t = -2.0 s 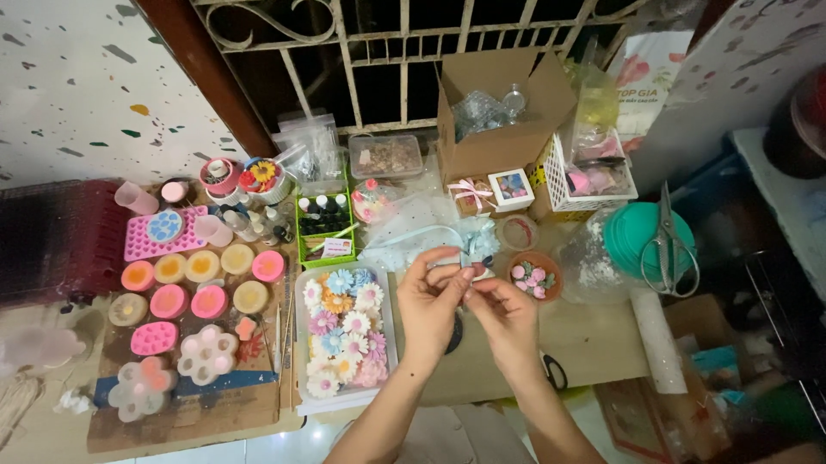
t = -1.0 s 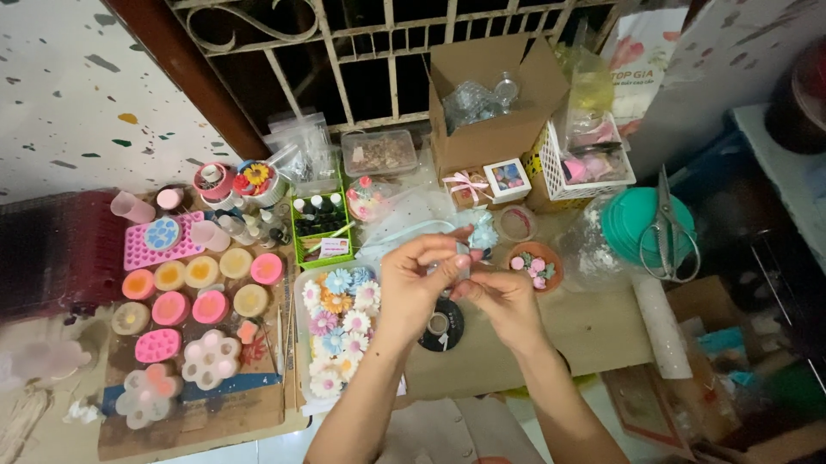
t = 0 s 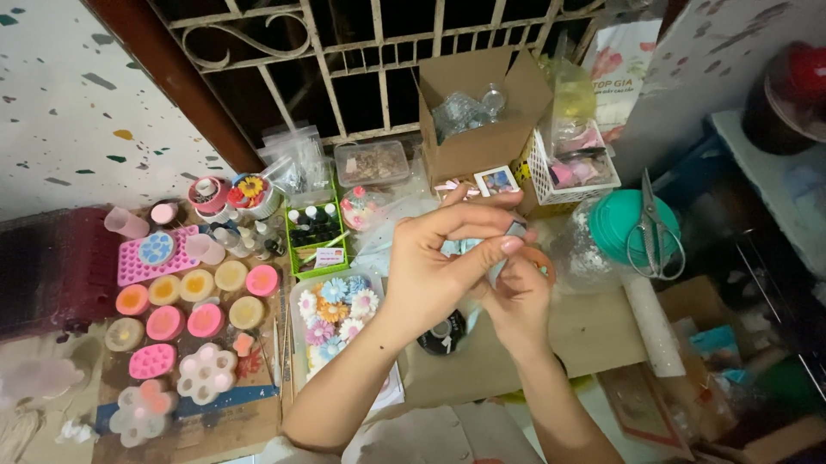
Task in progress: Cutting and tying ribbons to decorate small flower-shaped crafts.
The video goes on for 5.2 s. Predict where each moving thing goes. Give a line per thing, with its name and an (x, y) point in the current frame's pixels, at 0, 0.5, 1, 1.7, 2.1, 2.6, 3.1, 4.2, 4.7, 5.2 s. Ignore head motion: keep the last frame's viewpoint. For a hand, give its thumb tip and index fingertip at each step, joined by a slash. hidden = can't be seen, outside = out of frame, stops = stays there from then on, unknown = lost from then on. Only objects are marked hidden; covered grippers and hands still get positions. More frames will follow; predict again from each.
navy blue ribbon strip: (511, 236) (516, 233) (514, 229) (463, 228) (454, 235) (454, 235) (443, 230) (417, 191) (443, 262) (445, 263)
light blue ribbon piece: (505, 254) (512, 246) (506, 251) (469, 221) (459, 228) (460, 229) (448, 217) (420, 191) (423, 244) (424, 244)
left hand: (512, 243)/(512, 228) (514, 248)/(515, 231) (517, 241)/(519, 224) (477, 179)/(476, 159) (464, 172)/(461, 155) (468, 170)/(466, 156) (450, 149)/(446, 130) (387, 100)/(379, 87) (454, 285)/(447, 306) (439, 307)/(441, 304)
right hand: (470, 278)/(484, 241) (504, 268)/(503, 254) (489, 274)/(489, 263) (461, 286)/(456, 279) (459, 292)/(461, 280) (450, 300)/(448, 295) (451, 305)/(450, 300) (463, 301)/(463, 298) (463, 301)/(467, 299) (455, 335)/(453, 329)

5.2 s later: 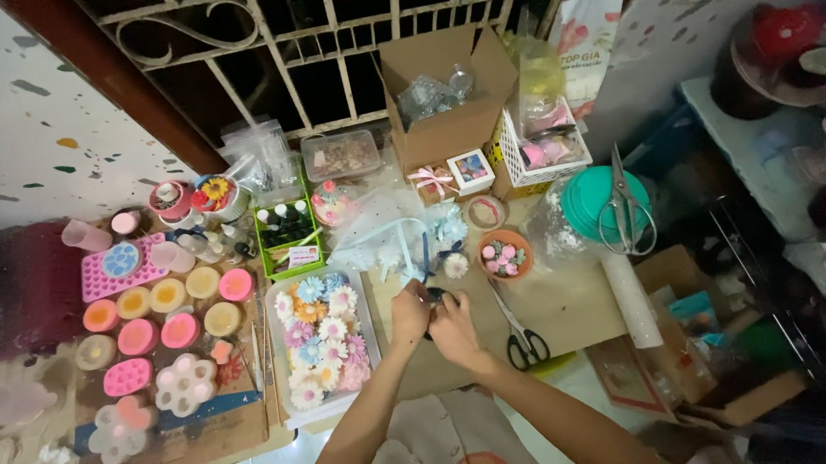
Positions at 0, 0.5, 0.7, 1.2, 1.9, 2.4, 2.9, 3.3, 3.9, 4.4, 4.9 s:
black-handled scissors: (516, 329) (513, 327) (511, 327) (490, 380) (453, 357) (457, 363) (475, 355) (507, 324) (502, 328) stops
black ribbon spool: (435, 313) (435, 313) (435, 313) (435, 313) (435, 313) (435, 313) (435, 313) (435, 313) (423, 313) (422, 289) (405, 316)
navy blue ribbon strip: (425, 254) (421, 257) (423, 254) (423, 255) (419, 259) (421, 260) (421, 258) (385, 260) (368, 227) (361, 243) (370, 258)
light blue ribbon piece: (401, 236) (399, 235) (401, 232) (401, 236) (389, 231) (390, 231) (391, 229) (389, 231) (362, 229) (339, 241) (342, 255)
left hand: (421, 299)/(423, 295) (418, 292)/(425, 287) (423, 292)/(425, 284) (418, 291)/(415, 277) (417, 295)/(414, 277) (418, 295)/(418, 280) (414, 296)/(415, 280) (393, 262)/(382, 242) (391, 241)/(382, 241) (365, 258)/(369, 249) (391, 285)/(392, 270)
right hand: (438, 326)/(437, 320) (513, 343)/(527, 338) (520, 361)/(531, 340) (508, 388)/(492, 399) (461, 371)/(464, 385) (467, 376)/(474, 394) (478, 364)/(474, 372) (514, 345)/(531, 340) (455, 311)/(447, 298) (465, 284)/(463, 273) (467, 319)/(466, 304)

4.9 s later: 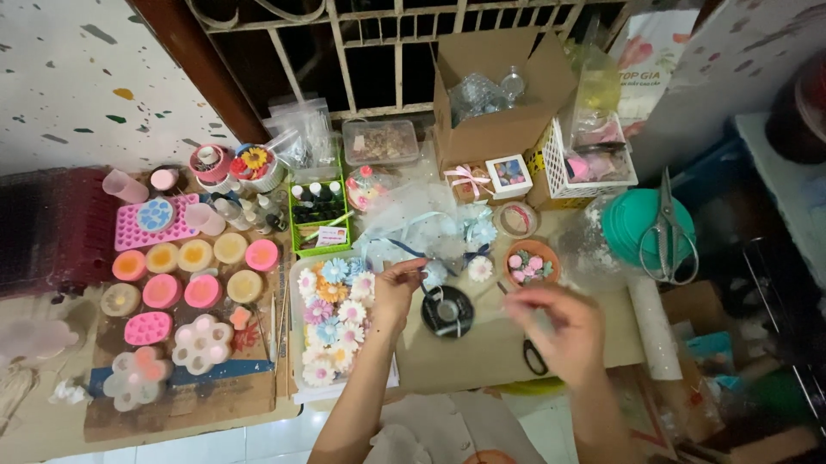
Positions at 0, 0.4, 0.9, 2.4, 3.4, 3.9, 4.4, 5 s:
black-handled scissors: (530, 348) (530, 348) (530, 348) (530, 348) (530, 348) (530, 348) (534, 330) (490, 382)
black ribbon spool: (447, 311) (452, 310) (460, 322) stops
navy blue ribbon strip: (404, 249) (398, 247) (450, 268) hidden (433, 340) (423, 358) (382, 365) (376, 362)
light blue ribbon piece: (497, 293) (536, 319) (461, 290) hidden (440, 341) (428, 358) (383, 362) (385, 351)
left hand: (421, 278)/(424, 263) (418, 262)/(421, 259) (451, 282)/(455, 282) (478, 279)/(506, 311) (466, 309)/(472, 325) (462, 320)/(465, 325) (444, 329)/(443, 338) (428, 327)/(428, 335)
right hand: (508, 323)/(509, 308) (515, 289)/(515, 279) (477, 297)/(470, 294) (509, 293)/(499, 283) (394, 448)/(385, 429) (374, 451)/(381, 448) (538, 356)/(550, 340) (507, 404)/(499, 409)

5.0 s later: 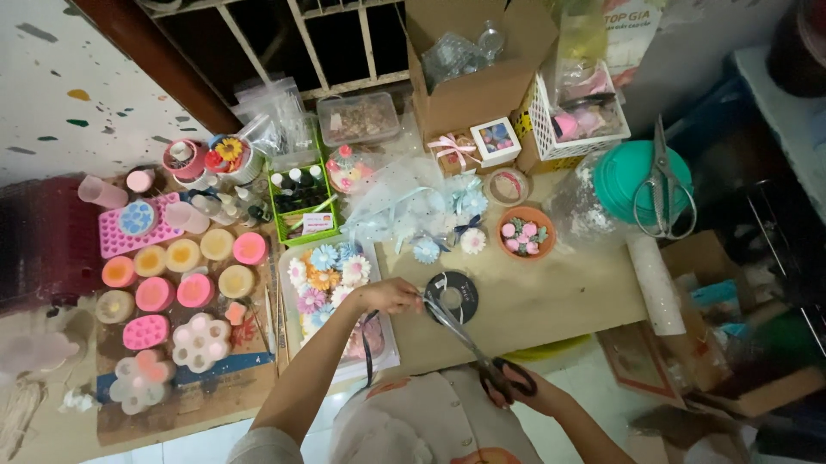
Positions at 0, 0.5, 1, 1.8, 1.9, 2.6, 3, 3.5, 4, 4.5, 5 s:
black-handled scissors: (480, 356) (468, 344) (464, 341) (500, 318) (511, 307) stops
black ribbon spool: (450, 299) (450, 299) (450, 299) (450, 299) (450, 299) (450, 299) (440, 304) (456, 299) (451, 306) (471, 318) (480, 310)
navy blue ribbon strip: (366, 345) (364, 349) (359, 351) (354, 337) (359, 315) (386, 231) (407, 327) (429, 322) (416, 325) (381, 244) (399, 231)
light blue ribbon piece: (373, 334) (372, 335) (368, 336) (365, 317) (369, 282) (395, 214) (399, 216) (399, 216) (399, 216) hidden hidden
light blue ribbon piece: hidden hidden hidden hidden hidden hidden hidden (446, 263) (441, 274) (387, 217) (422, 239)
left hand: (417, 306)/(418, 314) (417, 300)/(412, 315) (412, 300)/(406, 314) (396, 289)/(402, 289) (399, 241)/(408, 240) (378, 138)/(383, 137) (408, 297)/(406, 310) (421, 256)/(431, 260) (442, 250)/(442, 276) (362, 176)/(366, 172) (429, 217)/(434, 220)
right hand: (500, 375)/(494, 380) (489, 350)/(485, 373) (483, 347)/(485, 371) (503, 340)/(512, 331) (518, 336)/(532, 323) (452, 327)/(451, 303) (437, 337)/(441, 313) (451, 331)/(457, 312) (453, 343)/(458, 319) (466, 347)/(473, 325) (467, 332)/(482, 301)

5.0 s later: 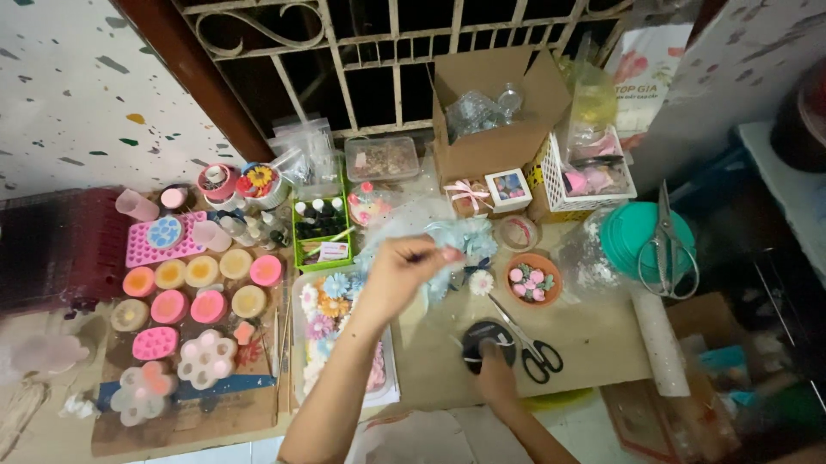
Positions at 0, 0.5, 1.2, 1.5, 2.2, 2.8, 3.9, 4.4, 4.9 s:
navy blue ribbon strip: (421, 262) (467, 308) (473, 295) (473, 305) (495, 300) (488, 303) (446, 346) (416, 359) (397, 375)
light blue ribbon piece: (441, 271) (466, 342) (473, 323) (471, 330) (496, 295) (484, 303) (452, 347) (421, 360) (402, 376)
left hand: (450, 251)/(454, 254) (486, 318)/(483, 319) (468, 293)/(496, 286) (462, 293)/(504, 276) (483, 303)/(492, 306) (454, 288)/(464, 298) (465, 311)/(470, 317) (460, 305)/(464, 312) (458, 313)/(461, 322)
right hand: (473, 369)/(491, 338) (486, 308)/(484, 293) (476, 310)/(482, 286) (480, 307)/(484, 295) (502, 294)/(496, 285) (512, 308)/(511, 293) (438, 417)/(440, 404) unknown

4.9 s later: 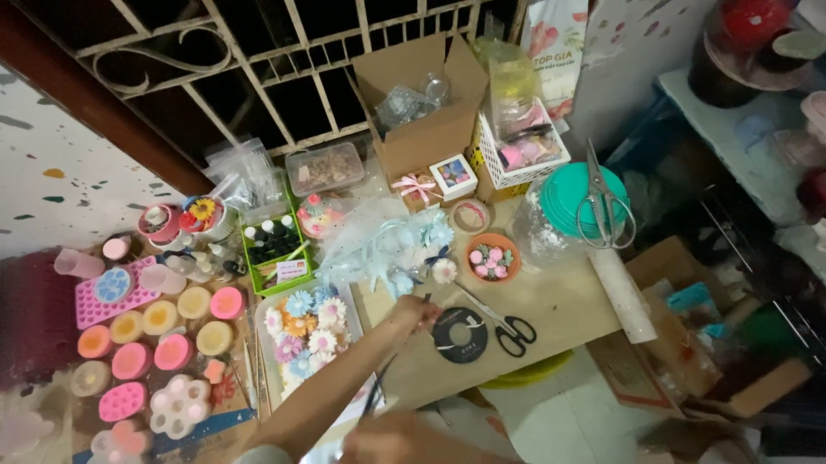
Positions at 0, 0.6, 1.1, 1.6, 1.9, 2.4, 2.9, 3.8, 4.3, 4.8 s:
black-handled scissors: (498, 321) (504, 323) (490, 372) (460, 357) (459, 351) (462, 354) (475, 351) (518, 316) (519, 326) (519, 326)
black ribbon spool: (460, 334) (460, 334) (460, 334) (460, 334) (460, 334) (460, 334) (460, 334) (460, 334) (463, 334) (468, 350)
navy blue ribbon strip: (379, 380) (383, 367) (383, 362) (378, 356) (378, 354) (378, 352) (379, 351) (347, 248) (402, 329) (411, 329)
light blue ribbon piece: (385, 380) (395, 336) (381, 348) (372, 349) (373, 350) (373, 348) (374, 346) (376, 262) (392, 279) hidden
left hand: (433, 307)/(437, 315) (415, 316)/(417, 321) (408, 309)/(410, 314) (406, 306)/(409, 310) (407, 306)/(409, 311) (408, 307)/(410, 310) (407, 299)/(409, 302) (304, 202)/(318, 200) (439, 332)/(438, 347) (405, 286)/(408, 292)
right hand: (399, 427)/(396, 418) (527, 344)/(526, 327) (501, 381)/(496, 385) (472, 363)/(474, 387) (468, 367)/(479, 380) (478, 367)/(490, 381) (482, 365)/(493, 378) (516, 335)/(527, 326) (456, 362)/(465, 337) (460, 379)/(474, 342)

